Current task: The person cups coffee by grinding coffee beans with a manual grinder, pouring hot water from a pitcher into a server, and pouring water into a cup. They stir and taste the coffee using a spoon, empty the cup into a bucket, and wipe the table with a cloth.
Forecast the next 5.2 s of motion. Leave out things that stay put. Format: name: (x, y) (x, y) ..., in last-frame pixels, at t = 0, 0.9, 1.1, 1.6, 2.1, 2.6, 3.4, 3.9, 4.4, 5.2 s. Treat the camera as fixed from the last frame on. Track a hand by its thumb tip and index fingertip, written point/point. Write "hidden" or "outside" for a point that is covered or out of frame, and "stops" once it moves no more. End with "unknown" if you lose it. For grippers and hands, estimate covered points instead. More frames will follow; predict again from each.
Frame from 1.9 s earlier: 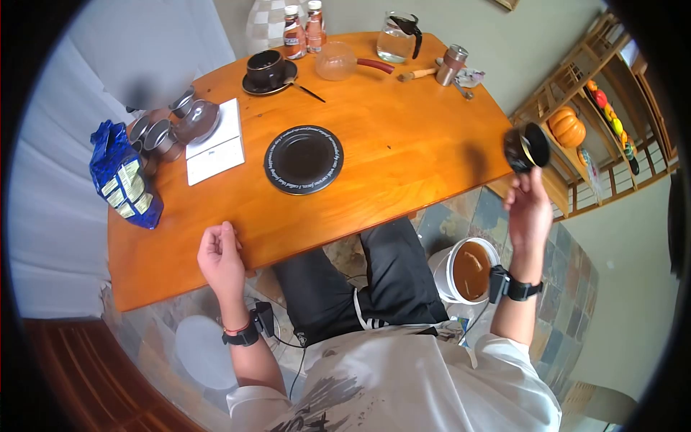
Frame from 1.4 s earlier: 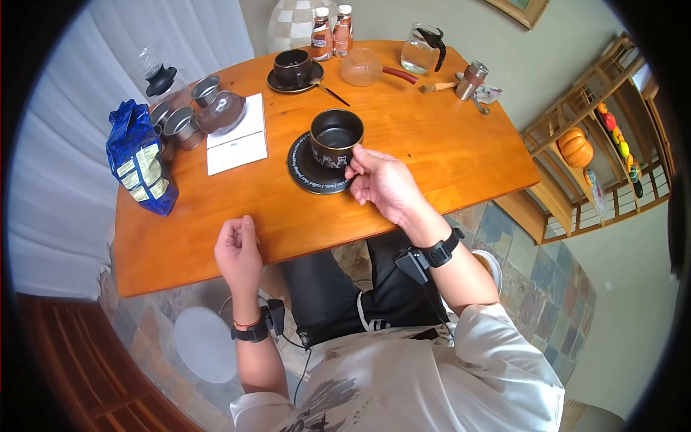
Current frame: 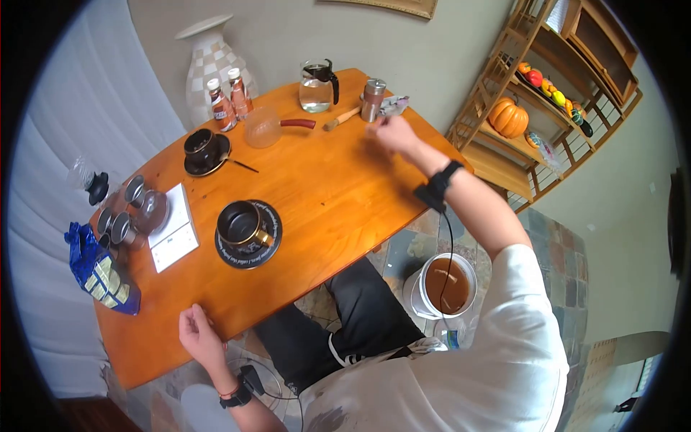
brown and steel manual coffee grinder: (373, 100) (339, 186) (312, 266) (229, 364) (177, 355) (170, 137) (157, 139) (157, 141) (171, 134) (217, 158)
metal crank handle with wooden knob: (388, 120) (388, 120) (388, 120) (378, 130) (366, 143) (232, 79) (208, 104) (205, 112) (222, 105) (272, 115)
left hand: (194, 306)/(203, 315) (264, 291)/(254, 290) (330, 281)/(301, 259) (257, 363)/(238, 356) (208, 345)/(179, 333) (191, 151)/(177, 118) (165, 153)/(149, 127) (166, 154)/(152, 128) (176, 147)/(165, 120) (217, 160)/(198, 125)
right hand: (365, 129)/(374, 138) (336, 188)/(341, 160) (326, 278)/(307, 233) (385, 122)/(387, 117) (365, 142)/(372, 149) (259, 92)/(233, 101) (250, 111)/(226, 95) (247, 119)/(221, 102) (263, 117)/(240, 101) (288, 49)/(264, 56)

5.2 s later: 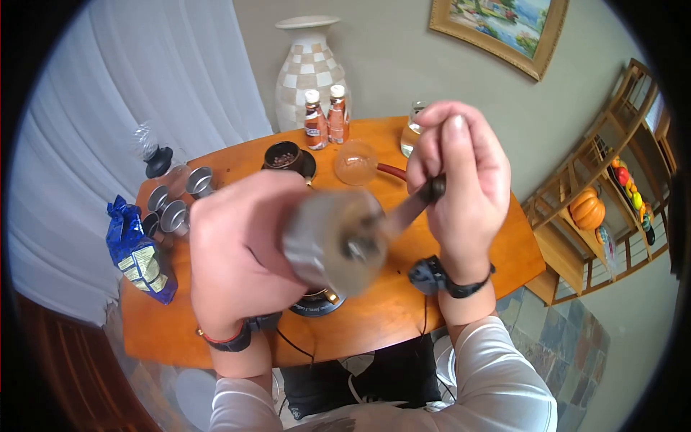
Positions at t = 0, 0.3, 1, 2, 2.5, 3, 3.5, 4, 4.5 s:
brown and steel manual coffee grinder: (318, 238) (352, 244) (304, 266) (335, 272) (291, 206) (288, 181) (233, 211) (343, 244) (241, 183)
metal crank handle with wooden knob: (404, 213) (412, 199) (393, 241) (412, 221) (332, 270) (361, 238) (360, 232) (395, 196) (329, 210)
left hand: (317, 239)/(303, 192) (332, 248)/(334, 225) (320, 254)/(304, 206) (326, 248)/(325, 225) (315, 216)/(302, 199) (317, 193)/(297, 158) (287, 209)/(258, 178) (328, 250)/(327, 222) (281, 210)/(252, 165)
right hand: (447, 130)/(413, 126) (452, 117)/(419, 118) (448, 151)/(446, 124) (452, 142)/(444, 95) (315, 300)/(328, 287) (380, 319)/(407, 319) (434, 215)/(437, 211) (430, 216)/(406, 83) (380, 230)/(364, 224)

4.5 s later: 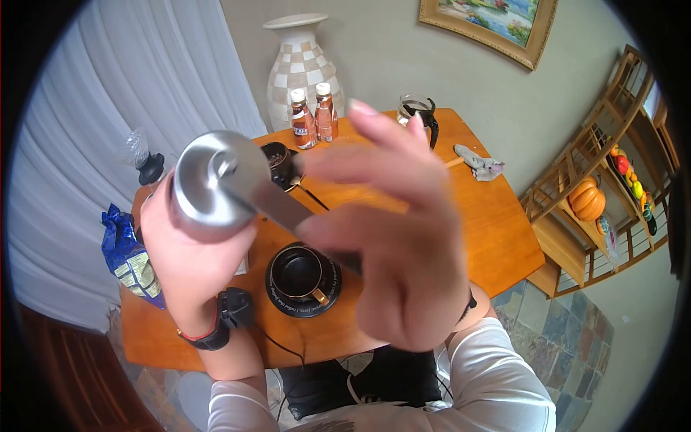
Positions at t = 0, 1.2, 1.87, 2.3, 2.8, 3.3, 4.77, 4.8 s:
brown and steel manual coffee grinder: (214, 189) (241, 205) (305, 265) (292, 231) (223, 183) (329, 268) (264, 224) (260, 218)
metal crank handle with wooden knob: (289, 214) (301, 250) (369, 203) (342, 202) (301, 202) (379, 198) (292, 306) (301, 304)
left hand: (254, 214)/(225, 170) (265, 222)/(240, 177) (291, 274)/(281, 228) (281, 234)/(280, 215) (256, 211)/(219, 165) (309, 272)/(316, 232) (265, 242)/(255, 220) (264, 235)/(252, 214)
right hand: (345, 232)/(326, 227) (307, 383)/(331, 342) (436, 129)/(369, 90) (360, 349)/(307, 255) (352, 251)/(344, 244) (446, 147)/(396, 54) (360, 322)/(268, 171) (360, 319)/(272, 168)

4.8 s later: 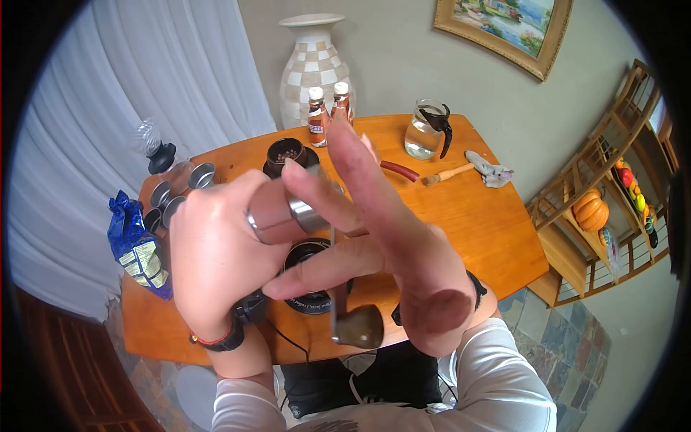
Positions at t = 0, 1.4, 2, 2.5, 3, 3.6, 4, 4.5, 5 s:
brown and steel manual coffee grinder: (284, 210) (282, 195) (275, 182) (344, 249) (296, 198) (352, 257) (278, 179) (360, 260) (277, 177)
metal crank handle with wooden knob: (339, 292) (373, 167) (361, 205) (393, 173) (381, 219) (426, 214) (371, 204) (419, 204) (373, 156)
left hand: (286, 227)/(277, 204) (295, 216)/(283, 174) (278, 211)/(269, 184) (323, 262)/(323, 237) (297, 218)/(287, 182) (323, 268)/(323, 244) (280, 207)/(269, 173) (334, 272)/(332, 247) (297, 203)/(281, 155)
right hand: (396, 307)/(313, 156) (498, 186)/(417, 87) (513, 244)/(362, 127) (465, 166)/(410, 73) (468, 250)/(375, 168) (593, 201)/(463, 74) (458, 344)/(368, 195) (539, 172)/(454, 60) (499, 191)/(421, 98)

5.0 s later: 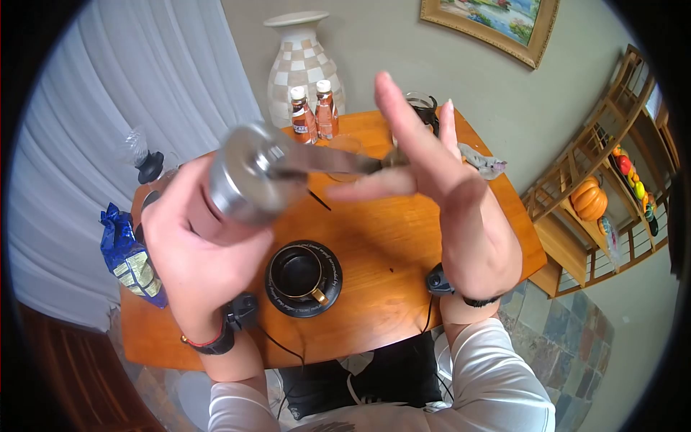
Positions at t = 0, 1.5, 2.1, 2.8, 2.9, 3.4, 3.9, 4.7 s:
brown and steel manual coffee grinder: (244, 187) (282, 194) (326, 236) (280, 207) (305, 228) (281, 181) (336, 224) (329, 223)
metal crank handle with wooden knob: (329, 161) (359, 245) (349, 150) (350, 172) (361, 151) (355, 219) (363, 142) (349, 141)
left hand: (267, 211)/(246, 164) (289, 213)/(275, 178) (321, 254)/(321, 216) (290, 230)/(277, 179) (310, 252)/(305, 202) (283, 209)/(273, 177) (326, 246)/(320, 213) (322, 247)/(312, 220)
right hand: (469, 195)/(388, 91) (566, 400)/(379, 86) (528, 238)/(399, 79) (506, 200)/(382, 96) (488, 176)/(403, 73) (488, 254)/(366, 111) (478, 155)/(394, 58) (468, 157)/(383, 67)

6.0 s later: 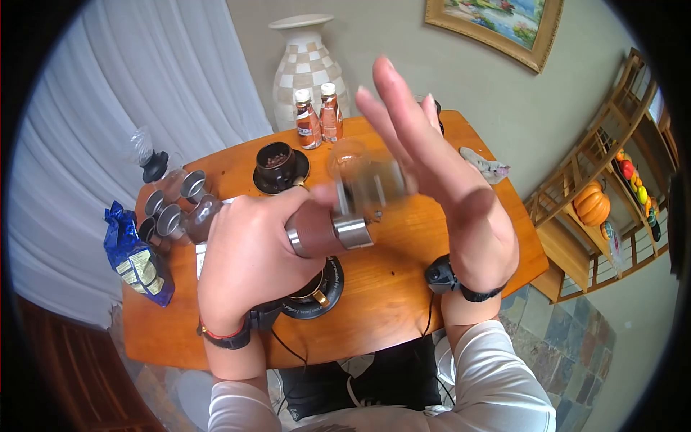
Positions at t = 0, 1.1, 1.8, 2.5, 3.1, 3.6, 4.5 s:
brown and steel manual coffee grinder: (326, 228) (271, 197) (276, 198) (311, 229) (242, 184) (298, 211) (252, 192)
metal crank handle with wooden knob: (362, 192) (339, 196) (342, 227) (322, 143) (305, 189) (329, 242) (317, 166)
left hand: (313, 251)/(312, 220) (268, 229)/(261, 192) (271, 232)/(265, 198) (306, 253)/(296, 226) (250, 218)/(244, 185) (281, 237)/(279, 213) (262, 225)/(254, 191)
right hand: (489, 205)/(382, 92) (466, 199)/(369, 113) (462, 231)/(360, 119) (460, 198)/(373, 85) (457, 208)/(350, 127) (517, 242)/(361, 117) (463, 179)/(372, 108)

